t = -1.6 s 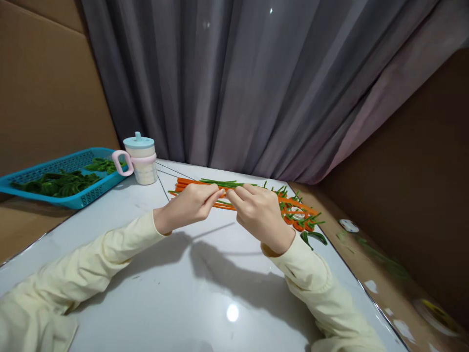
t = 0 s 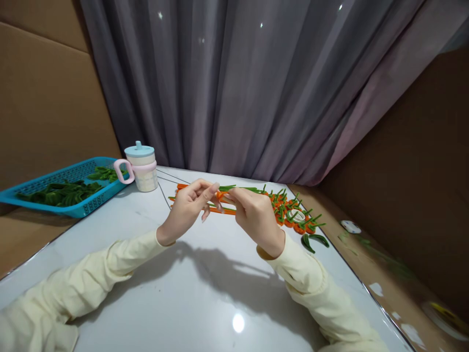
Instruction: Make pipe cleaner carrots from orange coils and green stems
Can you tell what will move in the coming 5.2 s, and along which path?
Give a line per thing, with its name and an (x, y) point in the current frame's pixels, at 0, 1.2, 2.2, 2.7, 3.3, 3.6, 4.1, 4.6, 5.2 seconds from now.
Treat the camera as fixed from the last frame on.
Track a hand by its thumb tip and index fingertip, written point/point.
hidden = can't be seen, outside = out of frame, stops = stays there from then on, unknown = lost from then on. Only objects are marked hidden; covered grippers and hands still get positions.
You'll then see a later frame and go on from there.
wooden stick: hidden (233, 215) (240, 211) (235, 206) (240, 211) (234, 211) (230, 209) (226, 199) (239, 188)
orange pipe cleaner: (219, 197) (253, 225) (278, 223) (260, 226) (264, 229) (261, 225) (258, 221) (283, 199) (265, 219)
orange pipe cleaner: hidden hidden (202, 202) (202, 202) (202, 202) (202, 202) (202, 202) (185, 190) (204, 220)
green pipe cleaner: hidden hidden (207, 201) (207, 201) (207, 201) (207, 201) (207, 201) (189, 186) (207, 173)
orange pipe cleaner: hidden hidden (184, 200) (184, 200) (184, 200) (184, 200) (184, 200) (179, 189) (198, 179)
left hand: (219, 188)/(218, 195) (220, 200)/(212, 215) (221, 208)/(216, 219) (218, 202)/(213, 212) (222, 207)/(216, 217) (212, 212)/(219, 214) (215, 211)/(217, 213) (223, 192)/(216, 202) (232, 179)/(223, 190)
right hand: (236, 195)/(230, 207) (224, 202)/(233, 218) (218, 210)/(220, 221) (220, 215)/(215, 219) (222, 222)/(217, 220) (222, 225)/(214, 223) (222, 224)/(214, 224) (239, 204)/(231, 207) (237, 186)/(239, 195)

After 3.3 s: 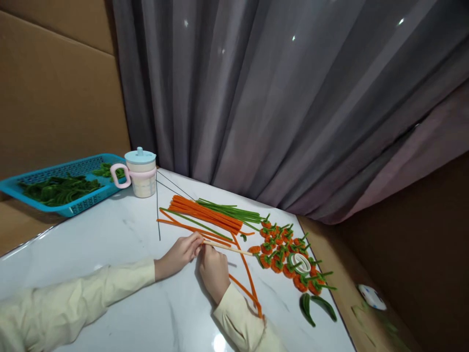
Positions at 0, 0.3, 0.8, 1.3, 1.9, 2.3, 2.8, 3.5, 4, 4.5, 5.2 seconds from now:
wooden stick: (229, 248) (222, 246) (219, 241) (212, 235) (225, 232) (226, 227) (219, 221) (223, 232) (234, 268) (236, 264) (224, 236)
orange pipe cleaner: (251, 282) (249, 274) (246, 267) (278, 257) (244, 291) (212, 280) (209, 279) (220, 288) (228, 301) (249, 309) (249, 318)
orange pipe cleaner: (192, 230) (192, 230) (192, 230) (167, 216) (175, 264) stops
green pipe cleaner: (199, 225) (199, 225) (199, 225) (174, 210) (184, 214) stops
orange pipe cleaner: (174, 220) (174, 220) (174, 220) (163, 211) (179, 211) stops
left hand: (206, 242)/(197, 252) (195, 244)/(203, 246) (199, 242)/(203, 243) (209, 227)/(200, 236) (218, 219)/(205, 230) (217, 210)/(206, 229) (220, 216)/(206, 229) (219, 217)/(204, 231) (219, 238)/(207, 250) (212, 238)/(211, 248) (220, 222)/(204, 233)
right hand: (206, 255)/(202, 249) (205, 259)/(197, 253) (206, 257)/(197, 254) (226, 244)/(217, 244) (225, 225)/(224, 239) (238, 235)/(225, 235) (231, 225)/(223, 231) (236, 235)/(227, 242) (222, 242)/(222, 258) (221, 238)/(225, 258) (225, 230)/(230, 245)

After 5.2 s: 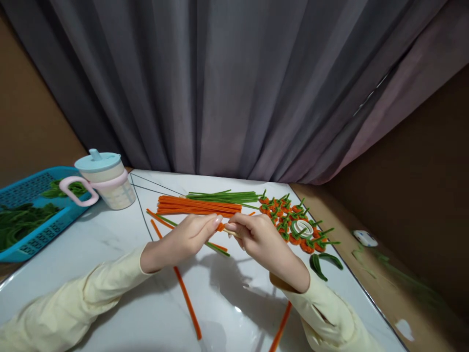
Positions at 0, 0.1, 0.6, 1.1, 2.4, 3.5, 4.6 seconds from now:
wooden stick: (230, 232) (229, 232) (270, 276) (261, 244) (225, 236) (215, 219) (252, 268)
orange pipe cleaner: (284, 321) (293, 325) (292, 300) (250, 296) (281, 311) (223, 219) (286, 315)
left hand: (221, 217)/(206, 236) (222, 221)/(207, 237) (221, 245)/(216, 258) (208, 226)/(217, 233) (205, 223)/(205, 235) (226, 223)/(213, 214) (211, 236)/(224, 235)
right hand: (229, 224)/(239, 240) (229, 224)/(239, 240) (232, 245)/(236, 262) (222, 225)/(222, 242) (229, 230)/(232, 241) (237, 224)/(225, 231) (235, 238)/(230, 257)

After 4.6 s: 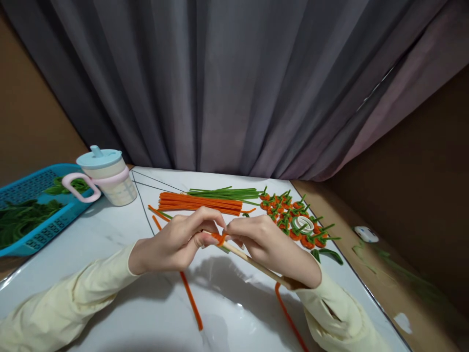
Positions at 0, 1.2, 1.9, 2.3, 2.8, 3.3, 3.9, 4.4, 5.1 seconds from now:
wooden stick: (251, 262) (230, 204) (226, 226) (248, 230) (239, 218) (229, 209) (249, 249) (246, 222) (219, 217)
orange pipe cleaner: (284, 308) (233, 290) (256, 302) (272, 305) (276, 321) (213, 223) (219, 220) (239, 264) (298, 336)
left hand: (210, 231)/(223, 230) (207, 199)/(211, 206) (210, 210)/(210, 221) (219, 209)/(213, 220) (206, 205)/(215, 210) (195, 211)/(216, 207) (217, 211)/(214, 227) (212, 207)/(223, 209) (196, 218)/(213, 221)
right hand: (235, 233)/(230, 252) (210, 217)/(207, 227) (243, 224)/(229, 225) (236, 218)/(230, 226) (209, 218)/(206, 232) (214, 235)/(209, 250) (242, 223)/(226, 225) (216, 220)/(213, 232) (236, 233)/(221, 231)

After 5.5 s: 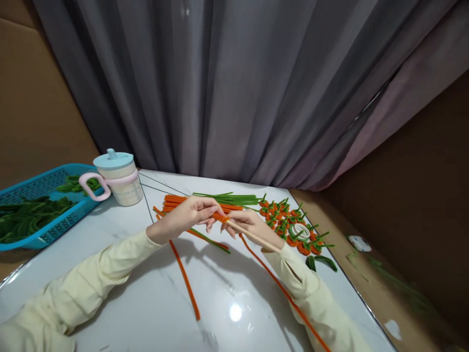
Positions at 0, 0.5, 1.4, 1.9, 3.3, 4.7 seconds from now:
wooden stick: (249, 235) (235, 214) (225, 234) (227, 229) (232, 212) (235, 215)
orange pipe cleaner: (267, 271) (237, 292) (217, 226) (219, 219) (215, 223) (223, 218)
left hand: (222, 209)/(222, 219) (203, 216)/(224, 215) (200, 218)/(217, 227) (214, 210)/(221, 214) (212, 209)/(215, 217) (214, 214)/(227, 213)
right hand: (226, 221)/(224, 233) (218, 216)/(218, 226) (224, 227)/(224, 240) (226, 226)/(225, 235) (218, 235)/(217, 247) (231, 226)/(226, 228)

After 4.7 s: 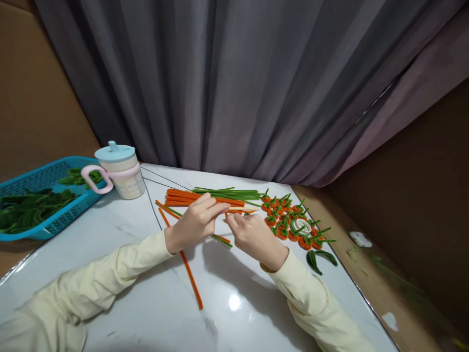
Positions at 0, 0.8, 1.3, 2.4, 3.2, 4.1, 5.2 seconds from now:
wooden stick: (238, 209) (250, 233) (246, 208) (218, 243) (243, 301) (253, 319) (261, 276)
orange pipe cleaner: (226, 212) (226, 218) (226, 209) (215, 243) (218, 265) (232, 291) (235, 265)
left hand: (217, 209)/(230, 208) (228, 213)/(222, 224) (222, 206)/(228, 207) (209, 235)/(201, 247) (228, 286)/(225, 283) (241, 297)/(239, 309) (233, 263)/(236, 266)
right hand: (234, 221)/(229, 222) (240, 217)/(235, 229) (229, 208)/(222, 220) (232, 254)/(228, 257) (228, 280)/(229, 296) (240, 292)/(234, 308) (242, 265)/(246, 284)

